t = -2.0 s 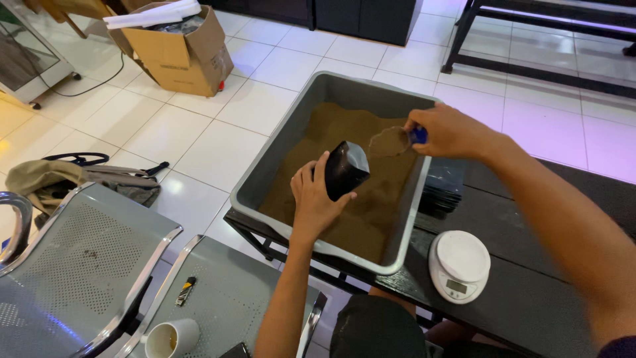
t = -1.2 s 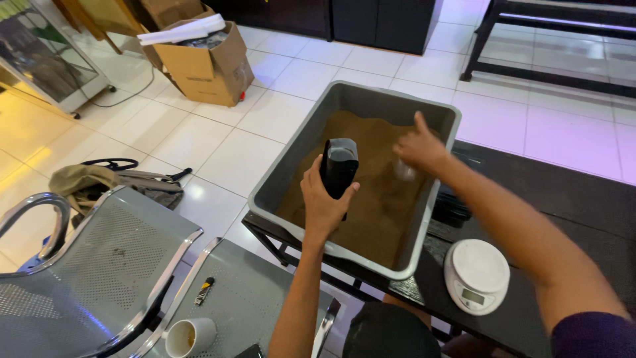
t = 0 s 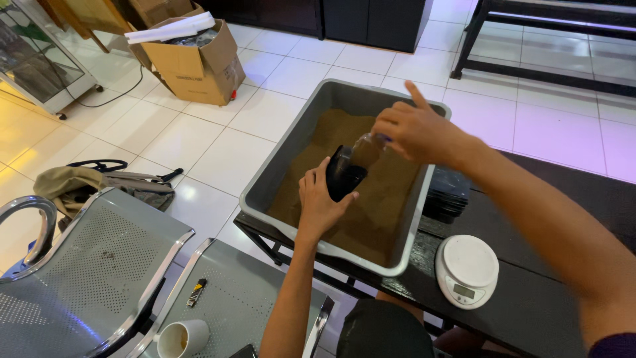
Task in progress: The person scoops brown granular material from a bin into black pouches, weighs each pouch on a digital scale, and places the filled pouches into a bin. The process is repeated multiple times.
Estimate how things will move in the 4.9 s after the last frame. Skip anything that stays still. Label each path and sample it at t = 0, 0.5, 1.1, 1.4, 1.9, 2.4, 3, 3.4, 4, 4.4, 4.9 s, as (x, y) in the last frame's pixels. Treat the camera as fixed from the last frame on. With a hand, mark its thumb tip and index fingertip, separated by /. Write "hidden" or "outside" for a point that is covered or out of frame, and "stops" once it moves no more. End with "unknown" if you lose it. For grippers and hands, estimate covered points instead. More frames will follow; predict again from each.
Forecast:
black stand-up pouch: (344, 175) (319, 167) (317, 166) (339, 174) (344, 180) (324, 169) (332, 170) (341, 176) (330, 171) (316, 165) (329, 170)
clear plastic bottle scoop with blue cap: (371, 147) (373, 147) (364, 181) (392, 139) (363, 147) (368, 206) (390, 173) (382, 138) (383, 144) (352, 220) (389, 146)
left hand: (359, 197)/(328, 158) (342, 179)/(301, 158) (338, 179)/(296, 157) (354, 196)/(323, 161) (359, 201)/(331, 163) (343, 182)/(309, 157) (349, 187)/(317, 157) (357, 196)/(330, 161) (349, 186)/(317, 158) (336, 176)/(300, 154) (346, 185)/(315, 158)
right hand: (390, 147)/(373, 133) (390, 147)/(376, 127) (368, 187)/(360, 174) (407, 146)/(401, 127) (392, 142)/(370, 137) (374, 211)/(366, 199) (407, 177)/(399, 162) (401, 142)/(390, 124) (399, 136)/(385, 131) (360, 232)/(354, 222) (401, 152)/(396, 138)

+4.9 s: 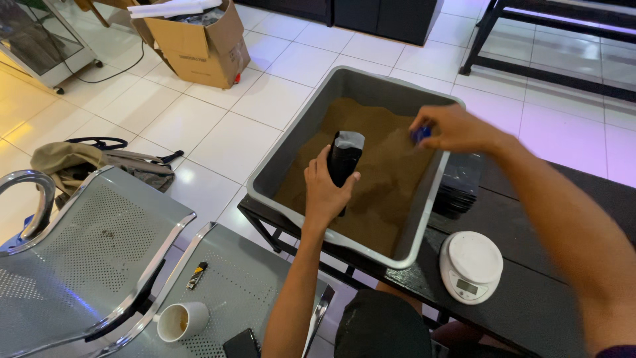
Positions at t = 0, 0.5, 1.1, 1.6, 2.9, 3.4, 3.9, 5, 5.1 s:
black stand-up pouch: (344, 160) (351, 168) (331, 156) (330, 154) (341, 154) (455, 161) (600, 302) (578, 281) (552, 264)
clear plastic bottle scoop with blue cap: (406, 139) (372, 135) (367, 196) (384, 180) (375, 210) stops
left hand: (361, 176)/(329, 147) (366, 185)/(340, 152) (350, 169)/(315, 144) (352, 167)/(315, 143) (360, 167)/(326, 139) (491, 185)/(442, 130) (619, 328)/(612, 272) (538, 274)/(554, 265) (512, 258)/(527, 249)
right hand: (419, 146)/(414, 131) (404, 127)/(378, 121) (381, 175)/(367, 172) (395, 185)/(387, 172) (361, 195)/(363, 174) (468, 183)/(475, 180) (610, 323)/(613, 322) (579, 303)/(581, 301) (554, 286)/(557, 284)

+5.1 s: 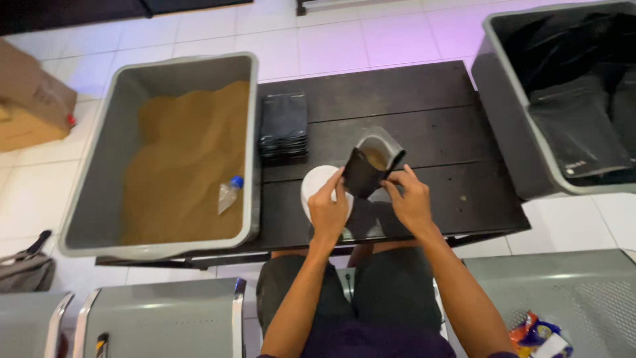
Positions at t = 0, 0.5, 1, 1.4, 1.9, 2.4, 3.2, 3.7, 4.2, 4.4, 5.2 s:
black stand-up pouch: (371, 167) (327, 178) (327, 179) (327, 179) (327, 179) (327, 176) (270, 169) (265, 171) (274, 174) (285, 173) (331, 170)
left hand: (338, 180)/(343, 167) (301, 189)/(301, 177) (287, 197)/(292, 187) (288, 199)/(294, 190) (289, 198)/(288, 183) (302, 181)/(306, 178) (271, 189)/(275, 190) (271, 190)/(271, 192) (265, 189)/(270, 188) (271, 188)/(271, 185) (278, 190)/(282, 180)
right hand: (385, 182)/(385, 180) (348, 188)/(348, 180) (360, 186)/(356, 175) (360, 192)/(357, 182) (364, 188)/(360, 179) (340, 186)/(342, 180) (291, 192)/(293, 146) (288, 195)/(286, 150) (310, 184)/(312, 165) (323, 179)/(319, 176) (371, 179)/(365, 168)

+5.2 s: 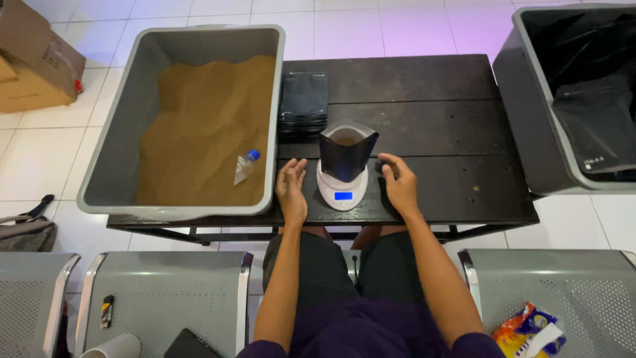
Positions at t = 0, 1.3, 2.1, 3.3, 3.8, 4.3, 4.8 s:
black stand-up pouch: (346, 154) (312, 143) (281, 142) (345, 155) stops
left hand: (291, 169)/(295, 160) (303, 158)/(307, 158) (290, 160)/(290, 157) (305, 168)/(304, 154) (299, 165)/(303, 159) (304, 165)/(302, 153) (322, 161)/(325, 154)
right hand: (385, 166)/(381, 154) (339, 176)/(348, 144) (313, 162)/(307, 115) (377, 170)/(376, 156) (382, 165)/(376, 162) (381, 165)/(376, 163) (362, 165)/(362, 156)

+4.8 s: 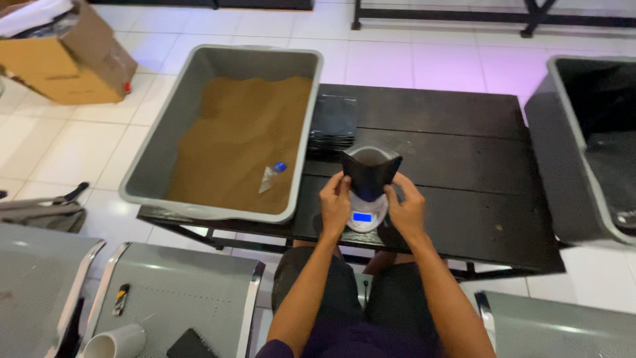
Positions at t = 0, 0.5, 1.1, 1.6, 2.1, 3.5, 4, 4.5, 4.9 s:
black stand-up pouch: (370, 175) (320, 151) (314, 150) (350, 163) (376, 179) (376, 175) (324, 155) (314, 154) (328, 156)
left hand: (347, 177)/(350, 171) (326, 173)/(325, 170) (321, 169)/(319, 164) (334, 175)/(337, 167) (328, 180)/(329, 167) (350, 179)/(353, 175) (325, 176)/(326, 176) (322, 173)/(323, 169) (322, 175)/(322, 169)
right hand: (386, 185)/(386, 177) (348, 176)/(360, 134) (347, 175)/(354, 131) (379, 176)/(378, 175) (404, 195)/(404, 180) (389, 187)/(388, 182) (357, 184)/(368, 141) (351, 177)/(352, 134) (369, 173)/(371, 162)

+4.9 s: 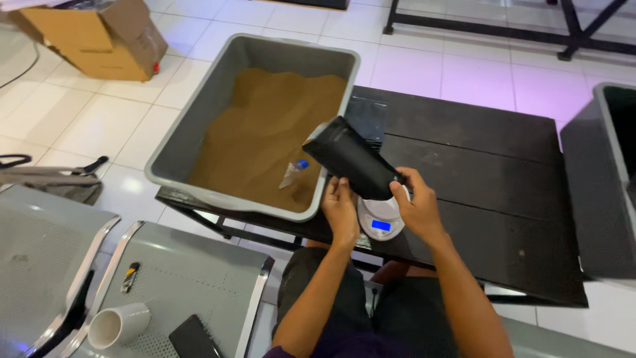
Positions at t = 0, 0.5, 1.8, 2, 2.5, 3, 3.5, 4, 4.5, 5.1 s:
black stand-up pouch: (353, 160) (398, 188) (395, 185) (395, 185) (395, 185) (452, 215) (470, 241) (472, 237) (472, 241) (468, 241)
left hand: (344, 178)/(344, 172) (369, 191)/(371, 178) (343, 184)/(348, 177) (345, 184)/(348, 176) (362, 190)/(364, 179) (431, 210)/(434, 206) (469, 250)/(467, 217) (475, 230)/(469, 217) (483, 234)/(485, 228) (472, 227)/(476, 224)
right hand: (394, 182)/(397, 171) (415, 204)/(416, 196) (426, 206)/(420, 201) (425, 205)/(420, 201) (426, 206)/(427, 192) (471, 223)/(467, 224) (468, 251)/(498, 228) (478, 234)/(488, 233) (476, 231)/(484, 228) (493, 234)/(493, 230)

